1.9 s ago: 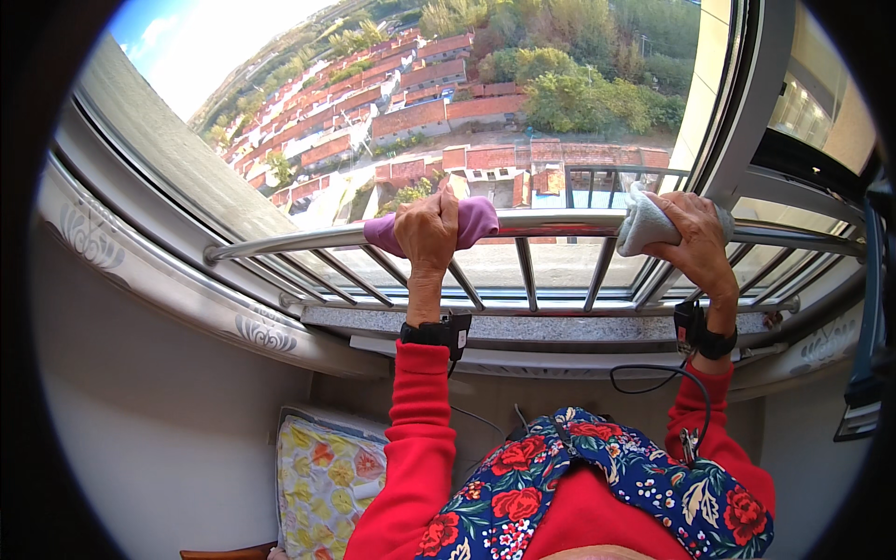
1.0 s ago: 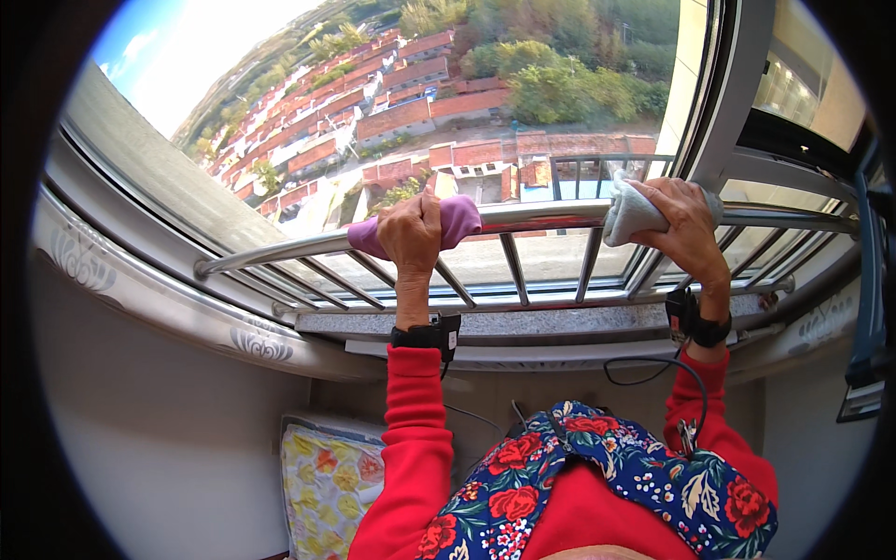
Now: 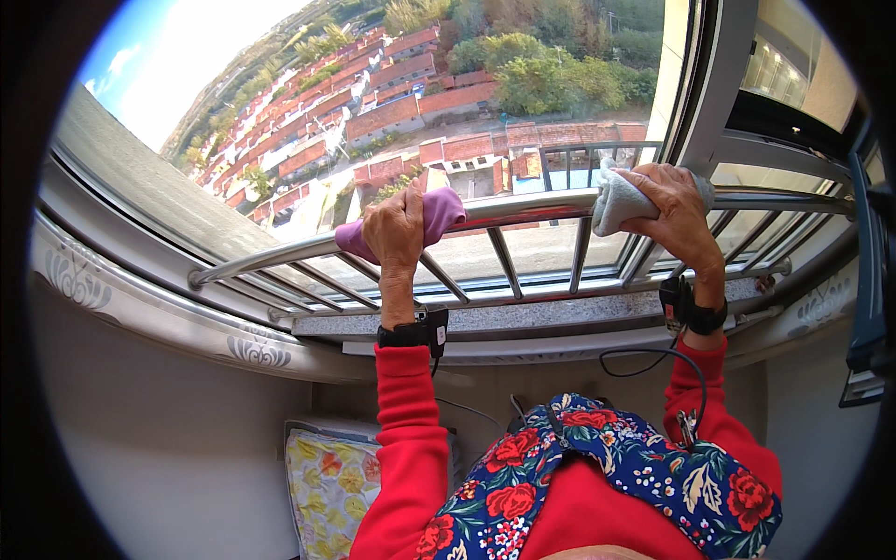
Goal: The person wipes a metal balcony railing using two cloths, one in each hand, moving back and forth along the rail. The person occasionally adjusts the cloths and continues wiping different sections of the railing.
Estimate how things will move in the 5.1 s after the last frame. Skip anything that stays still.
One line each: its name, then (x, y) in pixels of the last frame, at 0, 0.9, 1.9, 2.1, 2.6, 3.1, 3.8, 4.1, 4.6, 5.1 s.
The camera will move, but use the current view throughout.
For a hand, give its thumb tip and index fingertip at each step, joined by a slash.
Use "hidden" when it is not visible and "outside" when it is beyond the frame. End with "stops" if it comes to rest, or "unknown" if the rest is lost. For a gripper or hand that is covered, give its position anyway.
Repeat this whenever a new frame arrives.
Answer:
purple cloth: (402, 225) (408, 232) (420, 226) (421, 224) (419, 226) (411, 227) stops
left hand: (414, 182)/(412, 203) (462, 228)/(445, 195) (475, 227)/(466, 193) (477, 226)/(468, 191) (470, 206)/(458, 185) (445, 186)/(438, 202) (430, 191)/(431, 206) stops
right hand: (616, 228)/(614, 170) (625, 229)/(621, 171) (641, 216)/(639, 177) (644, 211)/(637, 178) (648, 205)/(642, 171) (633, 214)/(630, 176) stops

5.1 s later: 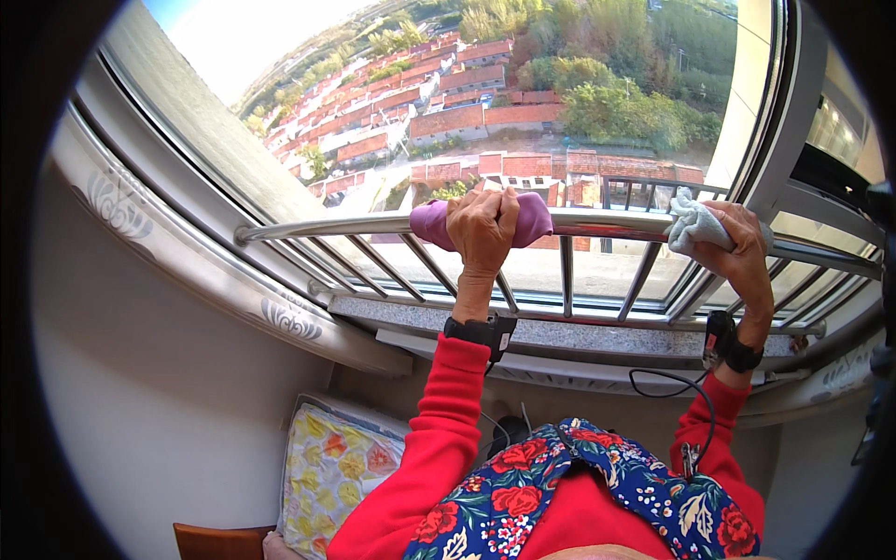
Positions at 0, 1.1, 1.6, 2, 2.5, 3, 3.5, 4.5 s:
left hand: (510, 191)/(505, 204) (508, 192)/(506, 202) (508, 193)/(509, 201) (509, 194)/(510, 201) (505, 188)/(500, 205) (509, 191)/(502, 200) (517, 193)/(510, 193) (529, 216)/(521, 208)

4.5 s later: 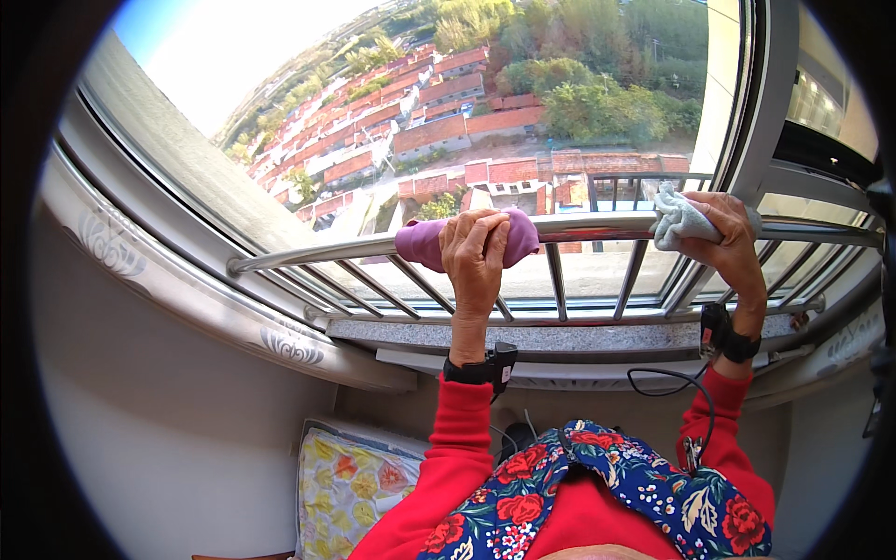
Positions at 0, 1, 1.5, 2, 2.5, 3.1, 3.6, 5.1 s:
purple cloth: (468, 239) (469, 239) (467, 237) (467, 239) (463, 244) (354, 252) (282, 263) (288, 261)
light blue cloth: (699, 221) (698, 220) (699, 220) (701, 219) (632, 223) (530, 227) (463, 233) (453, 236)
left hand: (512, 226)/(504, 219) (515, 248)/(504, 198) (504, 235)/(498, 202) (513, 235)/(508, 209) (488, 247)/(497, 214) (370, 254)/(369, 228) (289, 268)/(285, 247) (295, 271)/(288, 250)
right hand: (677, 246)/(681, 205) (678, 244)/(681, 207) (680, 242)/(683, 208) (684, 242)/(685, 204) (615, 251)/(612, 208) (521, 257)/(511, 212) (451, 264)/(437, 224) (432, 265)/(421, 227)

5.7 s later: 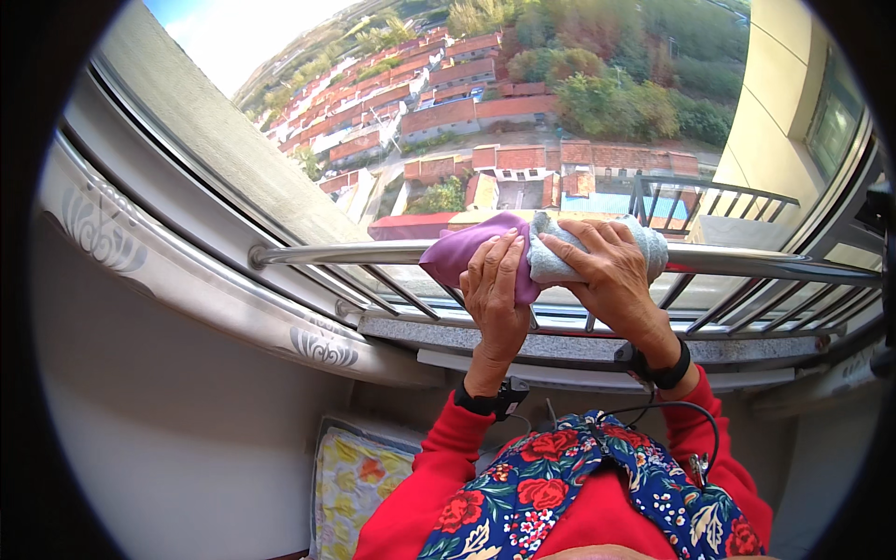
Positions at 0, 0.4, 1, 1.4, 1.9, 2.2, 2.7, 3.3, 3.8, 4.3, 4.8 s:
purple cloth: (479, 256) (489, 259) (495, 256) (520, 258) (580, 260) (581, 262) (584, 261) (583, 262) (587, 261) (577, 258) (484, 260)
light blue cloth: (596, 249) (656, 255) (770, 261) (734, 260) (710, 258) (710, 258) (711, 259) (709, 257) stops
left hand: (522, 268)/(521, 238) (529, 265)/(526, 236) (537, 254)/(534, 228) (561, 256)/(564, 231) (629, 274)/(640, 242) (626, 278)/(640, 241) (640, 305)/(644, 248) (626, 275)/(627, 229) (608, 275)/(609, 244) (593, 268)/(590, 255) (484, 252)/(477, 242)
right hand: (557, 278)/(544, 236) (625, 282)/(618, 241) (752, 282)/(765, 243) (709, 285)/(716, 242) (674, 289)/(686, 226) stops

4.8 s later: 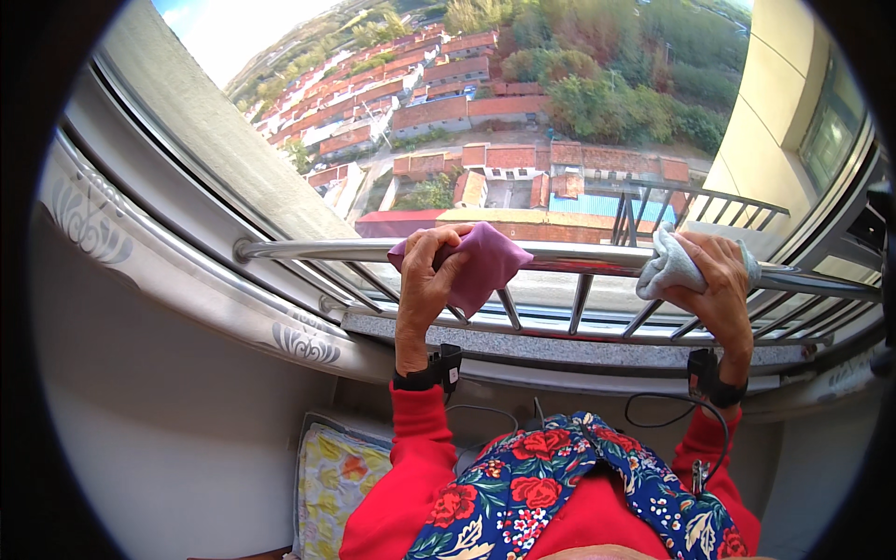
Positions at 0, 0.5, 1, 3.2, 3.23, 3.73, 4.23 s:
purple cloth: (468, 260) (414, 253) (494, 256) (469, 254) stops
light blue cloth: (690, 265) (691, 266) (692, 265) (603, 263) stops
left hand: (468, 253)/(461, 243) (402, 241)/(393, 241) (559, 265)/(554, 237) (554, 266)/(545, 222) (553, 267)/(544, 223) (564, 275)/(554, 226) (568, 273)/(558, 225)
right hand: (662, 296)/(674, 237) (663, 295)/(673, 238) (661, 295)/(672, 238) (723, 529)/outside (718, 528)/outside (690, 538)/outside (699, 540)/outside

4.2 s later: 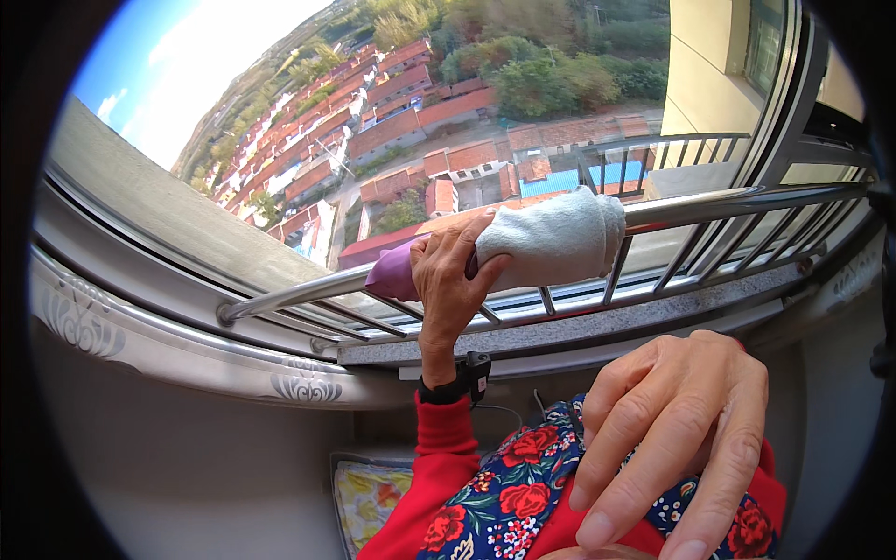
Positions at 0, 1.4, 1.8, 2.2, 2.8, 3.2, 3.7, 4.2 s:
purple cloth: (406, 270) (407, 269) (411, 269) (415, 268) (438, 267) (439, 266) (432, 267) (439, 266)
light blue cloth: (550, 241) (552, 240) (551, 225) (548, 238) (650, 218) (646, 221) (557, 236) (556, 236)
left hand: (512, 259)/(490, 215) (514, 260)/(492, 215) (512, 257)/(489, 212) (495, 252)/(466, 208) (473, 252)/(473, 232) (475, 250)/(475, 231) (462, 247)/(466, 227) (448, 279)/(443, 247)
right hand: (667, 524)/outside (572, 531)/outside (543, 338)/(509, 323) (520, 267)/(491, 216) (640, 241)/(622, 205) (638, 246)/(615, 218) (508, 277)/(477, 217) (512, 280)/(483, 209)

